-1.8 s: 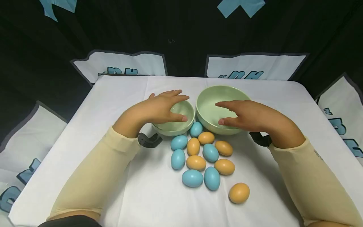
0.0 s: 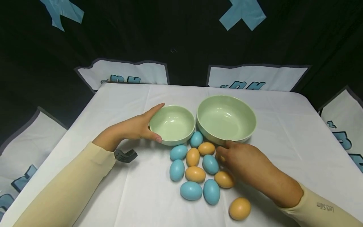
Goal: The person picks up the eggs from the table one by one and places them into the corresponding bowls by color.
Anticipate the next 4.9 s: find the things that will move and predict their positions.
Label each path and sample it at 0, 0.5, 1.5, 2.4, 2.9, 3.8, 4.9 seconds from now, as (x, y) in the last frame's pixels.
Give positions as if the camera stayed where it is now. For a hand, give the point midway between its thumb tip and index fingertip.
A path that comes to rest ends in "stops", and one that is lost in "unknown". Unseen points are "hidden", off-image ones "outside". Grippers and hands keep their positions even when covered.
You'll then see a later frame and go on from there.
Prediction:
orange egg: hidden hidden (218, 151) (209, 119) (191, 115) (175, 109) (158, 111)
right hand: (218, 159) (219, 161) (210, 156) (203, 118) (185, 114) (169, 107) (152, 111)

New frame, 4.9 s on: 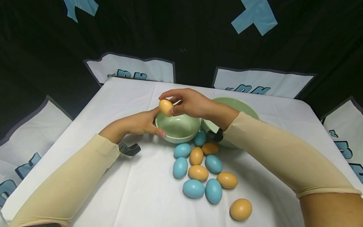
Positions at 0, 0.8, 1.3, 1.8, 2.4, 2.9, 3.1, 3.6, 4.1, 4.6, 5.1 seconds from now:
orange egg: (166, 108) (167, 119) (166, 123) (166, 128) (166, 129) (166, 130) (167, 129) (168, 129) (180, 127) stops
right hand: (162, 108) (160, 119) (160, 123) (160, 128) (161, 129) (160, 129) (159, 128) (163, 125) (173, 120) (183, 118) (196, 129)

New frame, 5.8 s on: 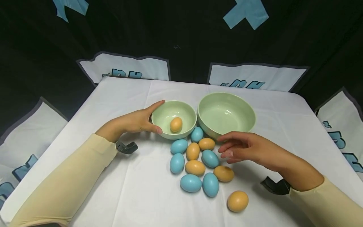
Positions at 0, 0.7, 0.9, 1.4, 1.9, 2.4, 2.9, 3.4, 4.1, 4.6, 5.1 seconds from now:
orange egg: (224, 173) (224, 173) (224, 173) (224, 175) (227, 171) (233, 160) (232, 157) (230, 153) (219, 133) (208, 121) (198, 118)
right hand: (218, 147) (223, 176) (219, 175) (215, 175) (219, 171) (226, 157) (227, 152) (225, 149) (215, 129) (204, 117) (193, 114)

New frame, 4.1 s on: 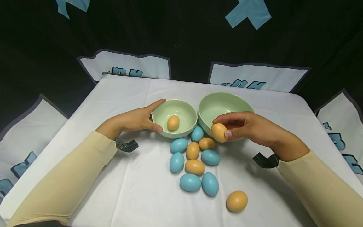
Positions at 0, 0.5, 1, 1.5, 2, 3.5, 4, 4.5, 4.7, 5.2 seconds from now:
orange egg: (220, 132) (209, 120) (198, 118) (192, 113) (184, 111) (160, 110) (162, 111) (160, 114) (159, 116) (161, 121)
right hand: (215, 129) (205, 117) (194, 114) (187, 109) (179, 107) (155, 108) (156, 110) (155, 112) (154, 113) (156, 120)

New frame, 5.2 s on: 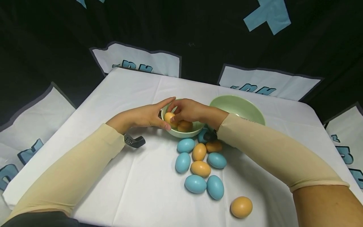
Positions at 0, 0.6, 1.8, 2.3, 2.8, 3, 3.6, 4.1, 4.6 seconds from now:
orange egg: (171, 119) (171, 122) (180, 123) stops
orange egg: (214, 147) (214, 147) (214, 147) (212, 148) hidden hidden hidden (250, 155) (260, 141)
right hand: (166, 118) (168, 118) (210, 153) (209, 150) (223, 159) (227, 160) (228, 163) (242, 157) (254, 136)

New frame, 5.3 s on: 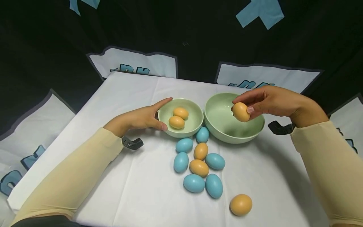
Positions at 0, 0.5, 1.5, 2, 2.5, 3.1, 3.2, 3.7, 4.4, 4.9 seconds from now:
orange egg: (242, 112) (221, 110) (195, 105) (182, 108) (178, 110) (177, 112) (177, 113) (180, 121) (182, 125) (183, 125)
right hand: (237, 107) (216, 105) (189, 101) (176, 105) (172, 107) (169, 112) (170, 113) (172, 121) (172, 124) (185, 125)

